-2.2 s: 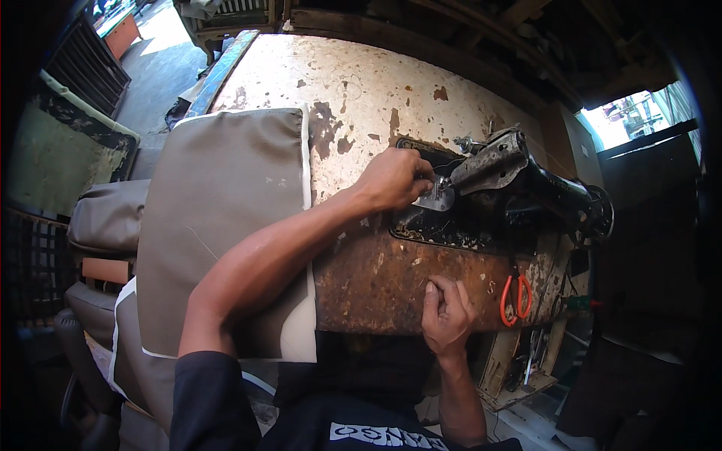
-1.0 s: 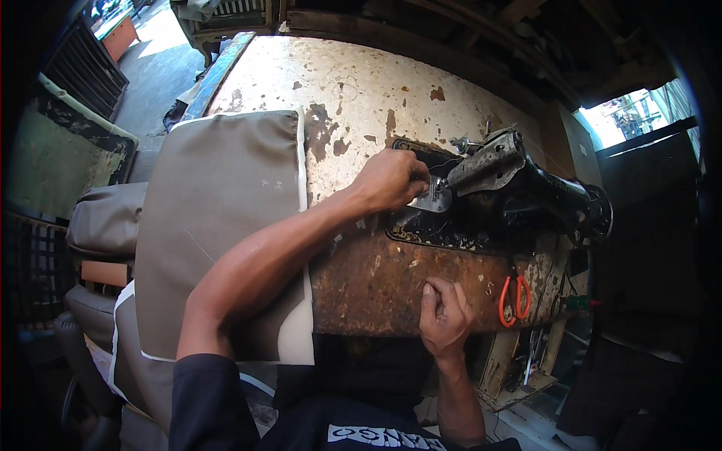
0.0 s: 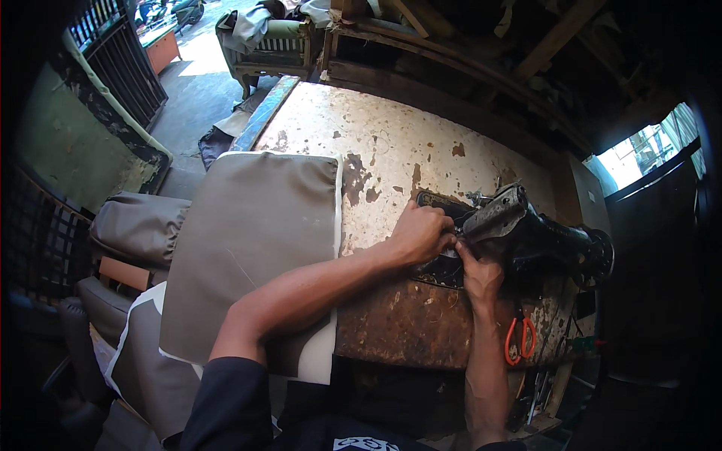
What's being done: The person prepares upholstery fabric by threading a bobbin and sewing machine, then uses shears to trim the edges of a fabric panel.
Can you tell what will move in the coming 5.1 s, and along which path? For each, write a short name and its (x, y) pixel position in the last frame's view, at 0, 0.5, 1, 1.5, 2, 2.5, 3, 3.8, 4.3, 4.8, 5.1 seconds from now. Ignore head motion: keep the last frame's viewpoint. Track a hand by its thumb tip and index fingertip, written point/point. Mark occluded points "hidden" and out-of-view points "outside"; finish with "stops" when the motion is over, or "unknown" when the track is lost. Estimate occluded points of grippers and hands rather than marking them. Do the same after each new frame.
thin sewing thread: hidden hidden hidden hidden hidden (451, 313) hidden hidden (465, 264) (454, 277) (453, 253)
left hand: (453, 241)/(447, 231) (450, 237)/(447, 230) (458, 244)/(452, 233) (446, 238)/(440, 231) (438, 238)/(434, 231) (426, 264)/(448, 254) (454, 284)/(464, 277) (436, 279)/(449, 269) (454, 311)/(461, 305) (438, 344)/(456, 339) (443, 339)/(459, 333)
right hand: (459, 243)/(465, 240) (461, 242)/(467, 237) (479, 249)/(481, 241) (456, 247)/(462, 241) (458, 250)/(460, 239) (441, 361)/(432, 361) (620, 215)/(620, 223) (604, 252)/(602, 254) (615, 239)/(613, 236) (440, 254)/(453, 247) (452, 260)/(456, 260)

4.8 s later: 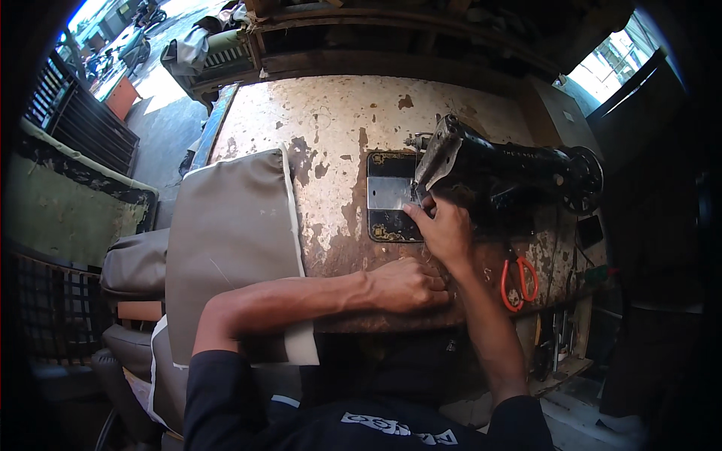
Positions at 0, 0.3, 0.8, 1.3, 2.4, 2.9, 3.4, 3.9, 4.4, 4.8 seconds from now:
grey-brown vinyl panel with white edging: (233, 250) (233, 250) (233, 250) (240, 285) (288, 229) (305, 252) (290, 257) (289, 253) stops
orange-handled shears: (518, 274) (518, 274) (518, 274) (506, 269) (494, 315) (474, 344) (417, 398) (414, 394) (415, 392) (416, 388)
thin sewing thread: (426, 231) (420, 206) hidden hidden hidden hidden hidden hidden hidden hidden
left hand: (425, 304)/(444, 296) (428, 298)/(443, 288) (420, 220)/(422, 198) (302, 178)/(290, 187) (318, 176)/(305, 147) (380, 361)/(399, 341) (379, 334)/(394, 328) stops
right hand: (405, 211)/(420, 200) (420, 214)/(425, 213) (468, 174)/(471, 182) (513, 269)/(521, 249) (496, 319)/(509, 289) (467, 349)/(475, 322) (417, 406)/(403, 377) (418, 398)/(398, 378) (422, 397)/(398, 377) (419, 391)/(399, 373)

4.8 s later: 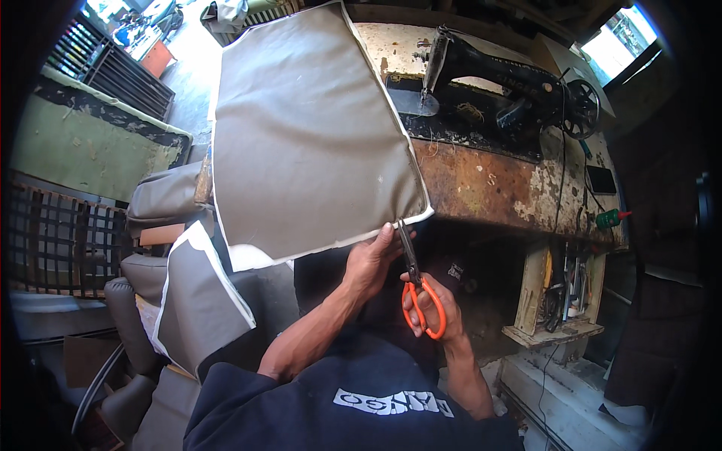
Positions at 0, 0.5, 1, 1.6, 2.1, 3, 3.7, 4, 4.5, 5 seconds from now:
grey-brown vinyl panel with white edging: (312, 141) (310, 144) (306, 144) (307, 146) (304, 146) (301, 141) (316, 134) (320, 136) (304, 192) (319, 201)
orange-handled shears: (419, 290) (446, 250) (446, 226) (444, 236) (432, 238) (444, 250) (532, 178) stops
left hand: (388, 225)/(401, 226) (383, 231)/(397, 234) (352, 243)/(355, 236) (322, 243)/(325, 233) (344, 248)/(353, 247) (402, 197)/(391, 153) (387, 65)/(378, 49) (375, 34)/(372, 25) (393, 117)/(390, 91) (417, 139)/(425, 118)
right hand: (421, 289)/(403, 277) (423, 253)/(438, 238) (427, 223)/(442, 215) (426, 234)/(440, 224) (410, 239)/(428, 227) (423, 250)/(439, 237) (382, 241)/(403, 261) (389, 263)/(395, 266) (390, 336)/(397, 328) (445, 132)/(443, 123)

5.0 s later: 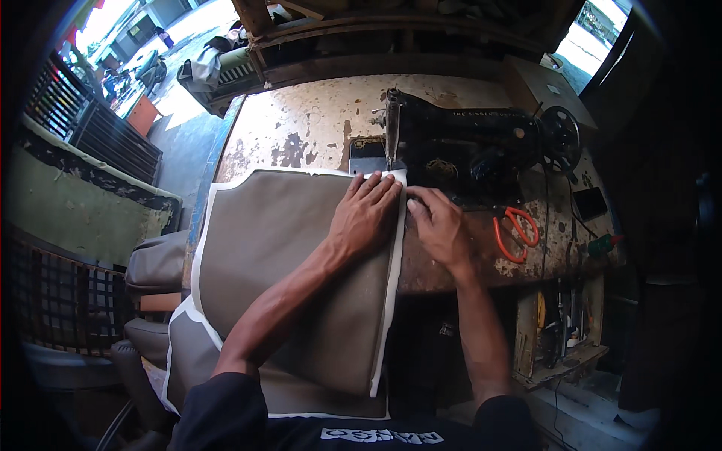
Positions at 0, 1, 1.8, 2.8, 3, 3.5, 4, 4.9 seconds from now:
grey-brown vinyl panel with white edging: (299, 282) (296, 278) (294, 272) (296, 280) (296, 280) (296, 280) (296, 280) (301, 255)
green oil bottle with red nozzle: (601, 245) (601, 245) (601, 245) (432, 197) (416, 183) (413, 175) (546, 253) (582, 231)
left hand: (389, 208)/(395, 183) (387, 195)/(386, 169) (390, 200)/(382, 173) (393, 229)/(394, 193) (394, 227)/(395, 192) unknown
right hand: (414, 203)/(412, 191) (404, 153)/(407, 151) (413, 162)/(415, 162) (425, 203)/(441, 176) (407, 187)/(420, 171) (407, 181)/(418, 168) (545, 265)/(551, 241) (576, 231)/(590, 231)

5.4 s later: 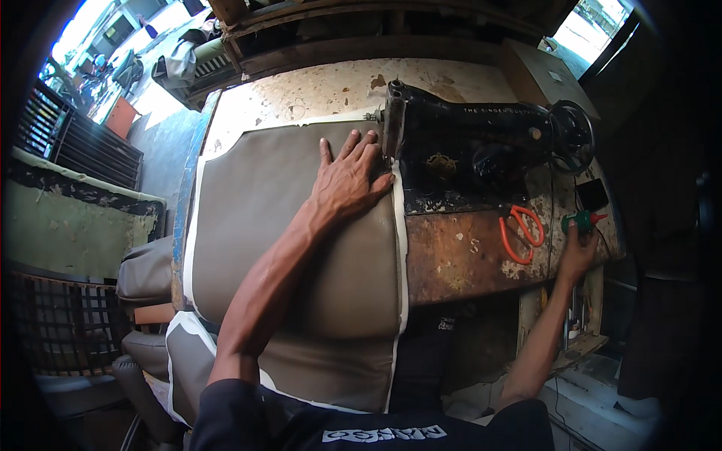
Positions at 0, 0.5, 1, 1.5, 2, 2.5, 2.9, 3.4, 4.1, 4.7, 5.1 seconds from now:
grey-brown vinyl panel with white edging: (296, 254) (300, 244) (303, 234) (303, 222) (303, 207) (302, 205) (303, 202) (305, 197) (304, 183) (303, 174) (304, 167)
green oil bottle with red nozzle: (580, 222) (613, 248) (613, 234) (608, 232) (607, 236) (607, 242) (606, 241) (602, 236) stops
left hand: (389, 184)/(374, 149) (392, 236)/(390, 195) (392, 221)/(388, 176) (383, 212)/(383, 168) (377, 190)/(369, 149) (380, 220)/(366, 176) unknown
right hand: (572, 225)/(586, 222) (609, 243)/(621, 252) (608, 231)/(620, 236) (605, 231)/(615, 234) (603, 238)/(611, 238) (603, 242)/(616, 242) (597, 242)/(611, 245) (413, 321)/(430, 297) (401, 311)/(402, 294) (396, 306)/(401, 277) (393, 298)/(398, 265)

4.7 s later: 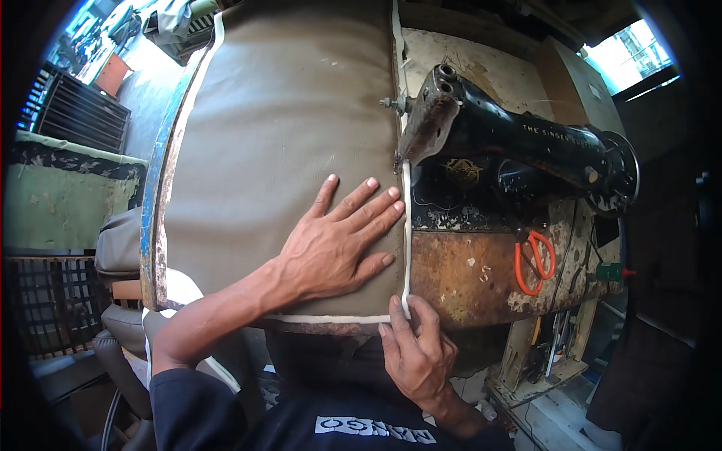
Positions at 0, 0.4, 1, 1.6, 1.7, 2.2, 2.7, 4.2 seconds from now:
grey-brown vinyl panel with white edging: (288, 156) (289, 146) (290, 133) (291, 127) (290, 123) (285, 113) (285, 104) (266, 155)
left hand: (386, 259)/(398, 203) (380, 239)/(396, 191) (371, 219)/(388, 199) unknown
right hand: (386, 329)/(395, 300) (383, 321)/(393, 284) (385, 300)/(397, 260) (383, 272)/(395, 231) (384, 267)/(396, 227) (389, 242)/(400, 202) (387, 227)/(401, 187) (459, 112)/(441, 97)

